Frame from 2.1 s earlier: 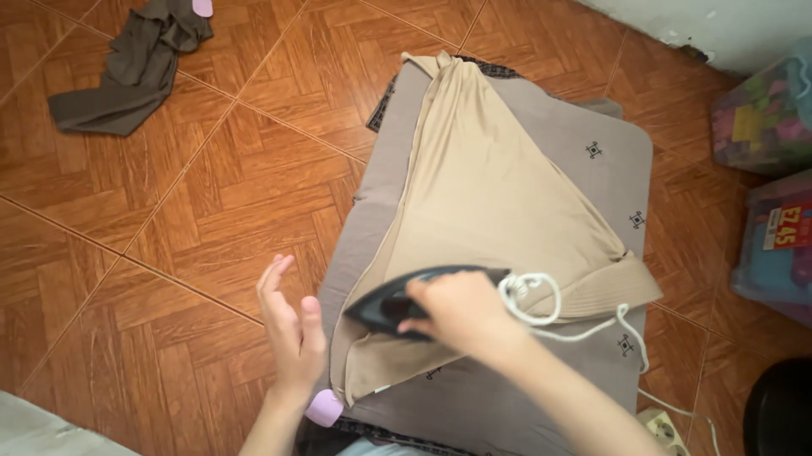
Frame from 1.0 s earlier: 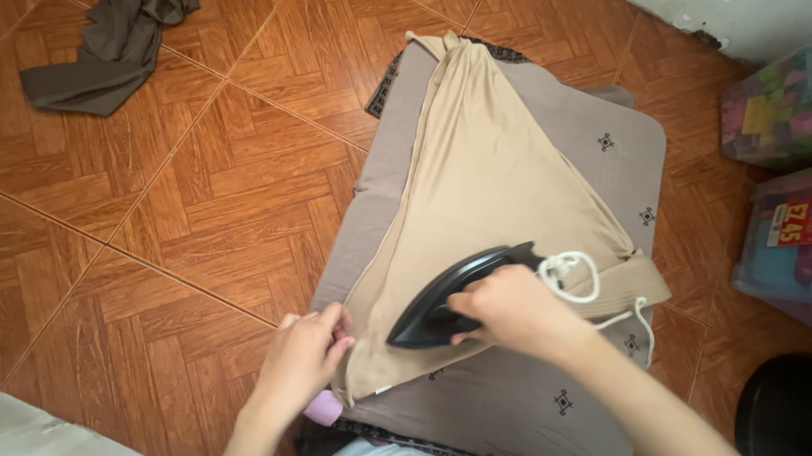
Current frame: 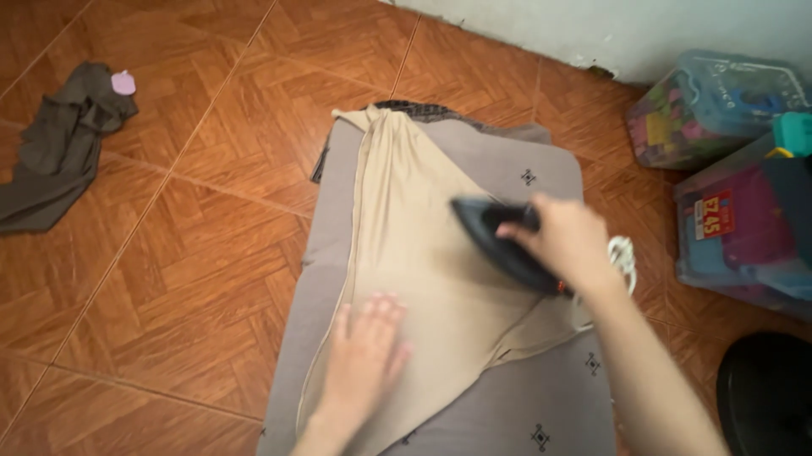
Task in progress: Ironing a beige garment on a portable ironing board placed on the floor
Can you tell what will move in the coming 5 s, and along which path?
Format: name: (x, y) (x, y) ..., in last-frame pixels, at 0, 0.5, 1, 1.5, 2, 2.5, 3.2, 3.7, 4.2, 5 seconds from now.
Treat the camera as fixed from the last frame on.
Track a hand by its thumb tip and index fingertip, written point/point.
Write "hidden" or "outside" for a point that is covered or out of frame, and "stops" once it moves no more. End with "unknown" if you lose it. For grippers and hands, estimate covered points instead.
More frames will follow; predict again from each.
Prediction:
black iron with white cord: (518, 243) (537, 191) (549, 197) stops
beige garment with pink tag: (425, 279) (425, 279) (434, 276) (435, 313) (417, 340) (442, 350) (474, 166) (418, 344) (452, 360) (466, 353)
left hand: (406, 346)/(398, 303) (436, 375)/(426, 316) (352, 342)/(319, 311) (266, 356)/(270, 350) (345, 349)/(331, 317) (390, 178)/(406, 163) (179, 114)/(182, 101) unknown
right hand: (497, 233)/(536, 217) (521, 175)/(542, 158) (569, 288)/(596, 278) (690, 366)/(678, 363) (606, 442)/(609, 429) unknown

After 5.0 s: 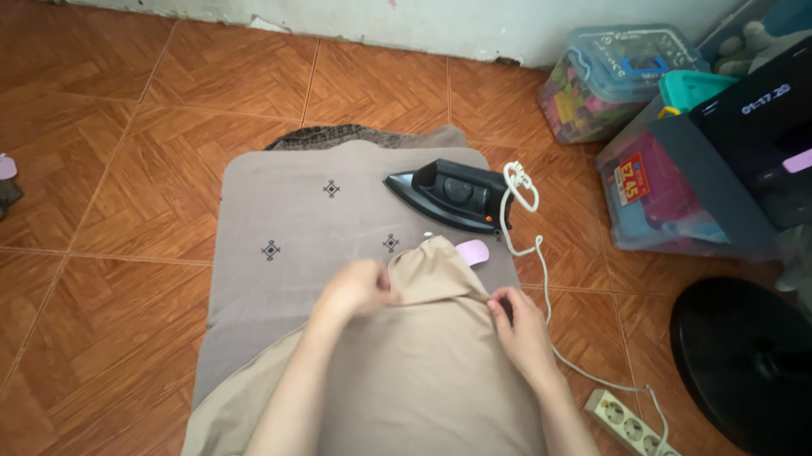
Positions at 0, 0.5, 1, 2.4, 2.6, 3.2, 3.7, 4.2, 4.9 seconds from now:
beige garment with pink tag: (406, 374) (400, 388) (397, 401) (411, 336) (400, 338) (400, 348) (428, 392) (431, 384) (426, 374)
left hand: (394, 307)/(383, 298) (412, 264)/(430, 245) (390, 304)/(402, 286) (352, 141)/(329, 98) (343, 282)/(323, 246) outside outside/(304, 435) (330, 380)/(323, 362) (439, 422)/(427, 358)
right hand: (490, 306)/(495, 302) (492, 319)/(501, 307) (496, 347)/(495, 331) (493, 267)/(513, 230) (514, 358)/(526, 316) (575, 389)/(568, 371) (590, 448)/(582, 418) (523, 358)/(539, 350) (430, 332)/(429, 296)

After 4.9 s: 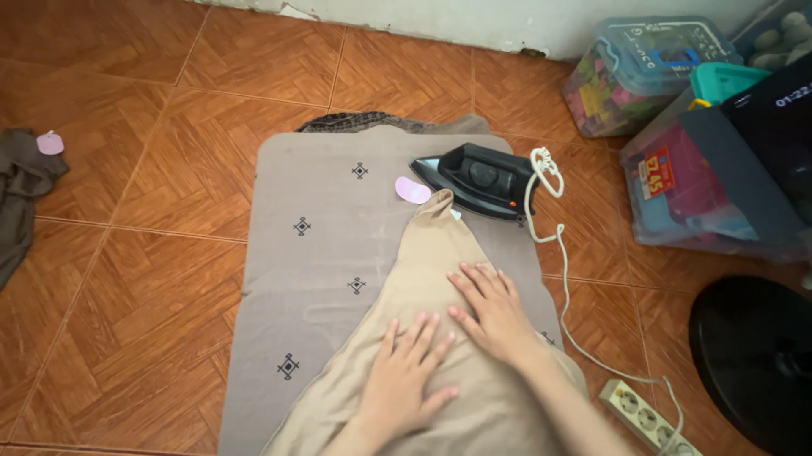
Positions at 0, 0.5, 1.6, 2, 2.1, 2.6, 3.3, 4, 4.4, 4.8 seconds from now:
black iron with white cord: (480, 180) (477, 174) (485, 329) (473, 334) (484, 329) (439, 348) (369, 376) (366, 377) (371, 375) (434, 352)
beige garment with pink tag: (444, 348) (446, 356) (432, 375) (430, 381) (430, 383) (431, 392) (437, 377) (434, 376) (434, 374) (430, 391)
left hand: (456, 392)/(448, 331) (400, 443)/(424, 427) (323, 397)/(306, 378) (319, 409)/(305, 386) (319, 411)/(305, 387) (307, 431)/(293, 397) (289, 441)/(275, 421) (289, 444)/(272, 428) stops
right hand: (451, 307)/(452, 273) (469, 146)/(489, 137) (462, 355)/(500, 331) (448, 363)/(488, 339) (462, 352)/(501, 331) (421, 390)/(450, 351) (388, 400)/(365, 373) (373, 414)/(359, 369) (349, 426)/(377, 381) (417, 394)/(435, 357)

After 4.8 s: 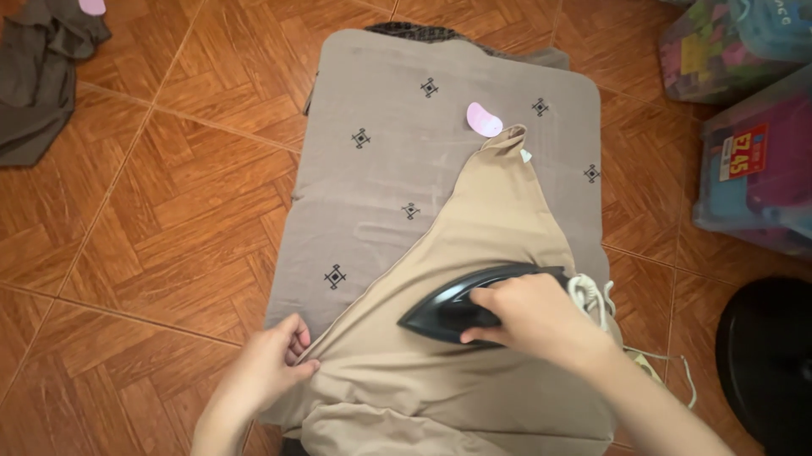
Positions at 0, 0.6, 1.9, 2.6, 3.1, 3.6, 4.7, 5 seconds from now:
black iron with white cord: (482, 305) (449, 305) (554, 284) (546, 273) (511, 271) (455, 293) (425, 322) (425, 321)
left hand: (318, 366)/(302, 350) (317, 364)/(301, 350) (451, 354)/(420, 287) (443, 350)/(413, 288) (427, 360)/(380, 293) (378, 353)/(324, 293) (314, 331)/(303, 326) (312, 327)/(302, 323)
right hand: (460, 344)/(484, 311) (432, 345)/(453, 314) (544, 315)/(562, 286) (537, 294)/(554, 266) (492, 281)/(519, 258) (437, 311)/(459, 284) (407, 350)/(425, 319) (409, 350)/(430, 322)

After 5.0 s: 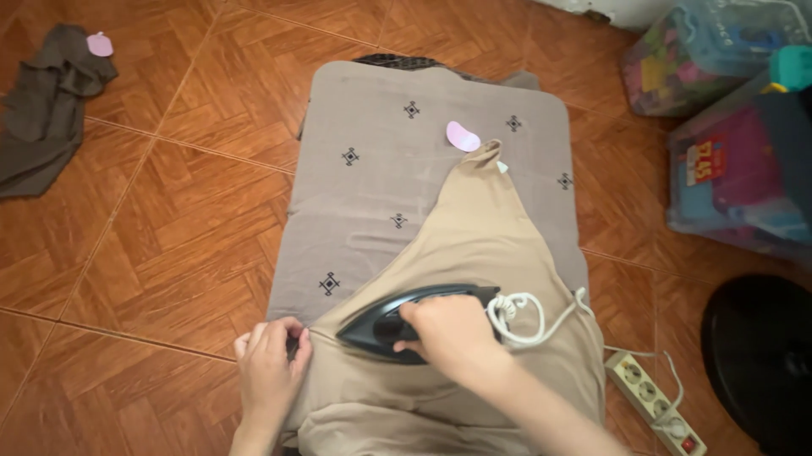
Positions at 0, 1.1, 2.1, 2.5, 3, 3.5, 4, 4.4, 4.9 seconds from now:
black iron with white cord: (416, 323) (428, 311) (473, 293) (481, 287) (461, 287) (452, 285) (431, 295) (447, 292) (506, 283)
beige garment with pink tag: (457, 339) (464, 334) (447, 317) stops
left hand: (308, 333)/(298, 329) (308, 336)/(297, 331) (368, 348)/(357, 323) (407, 356)/(357, 298) (409, 358)/(355, 296) (404, 366)/(340, 302) (403, 376)/(327, 310) stops
right hand: (402, 352)/(421, 324) (410, 341)/(427, 310) (461, 317)/(480, 289) (463, 297)/(479, 270) (443, 302)/(464, 274) (440, 307)/(456, 277) (414, 316)/(432, 284) (433, 313)/(451, 284) (500, 320)/(511, 292)

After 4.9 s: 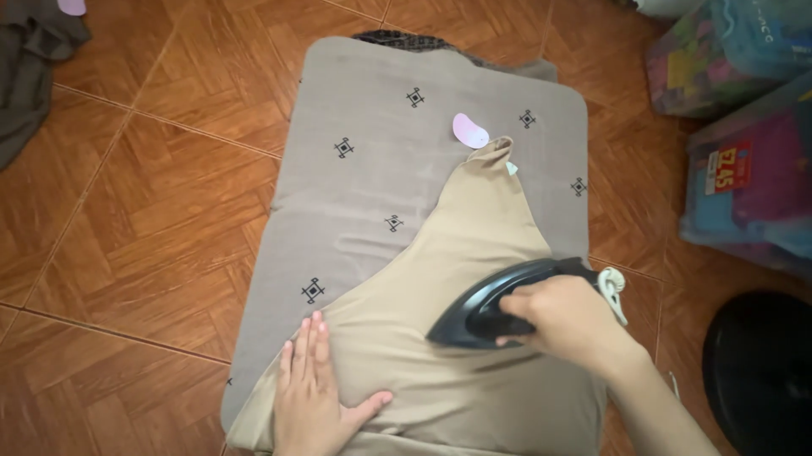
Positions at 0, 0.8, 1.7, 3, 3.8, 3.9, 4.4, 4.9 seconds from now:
black iron with white cord: (510, 304) (423, 315) (505, 310) (500, 298) (456, 303) (441, 308) (441, 336) (486, 331)
left hand: (388, 395)/(317, 322) (393, 395)/(314, 318) (403, 384)/(400, 337) (430, 420)/(389, 343) (412, 415)/(351, 341) (406, 422)/(344, 343) (394, 427)/(314, 341) (394, 428)/(313, 342)
right hand: (502, 344)/(515, 314) (409, 343)/(429, 313) (495, 326)/(515, 295) (483, 307)/(502, 278) (440, 331)/(455, 301) (425, 338)/(440, 305) (431, 369)/(447, 336) (468, 357)/(486, 327)

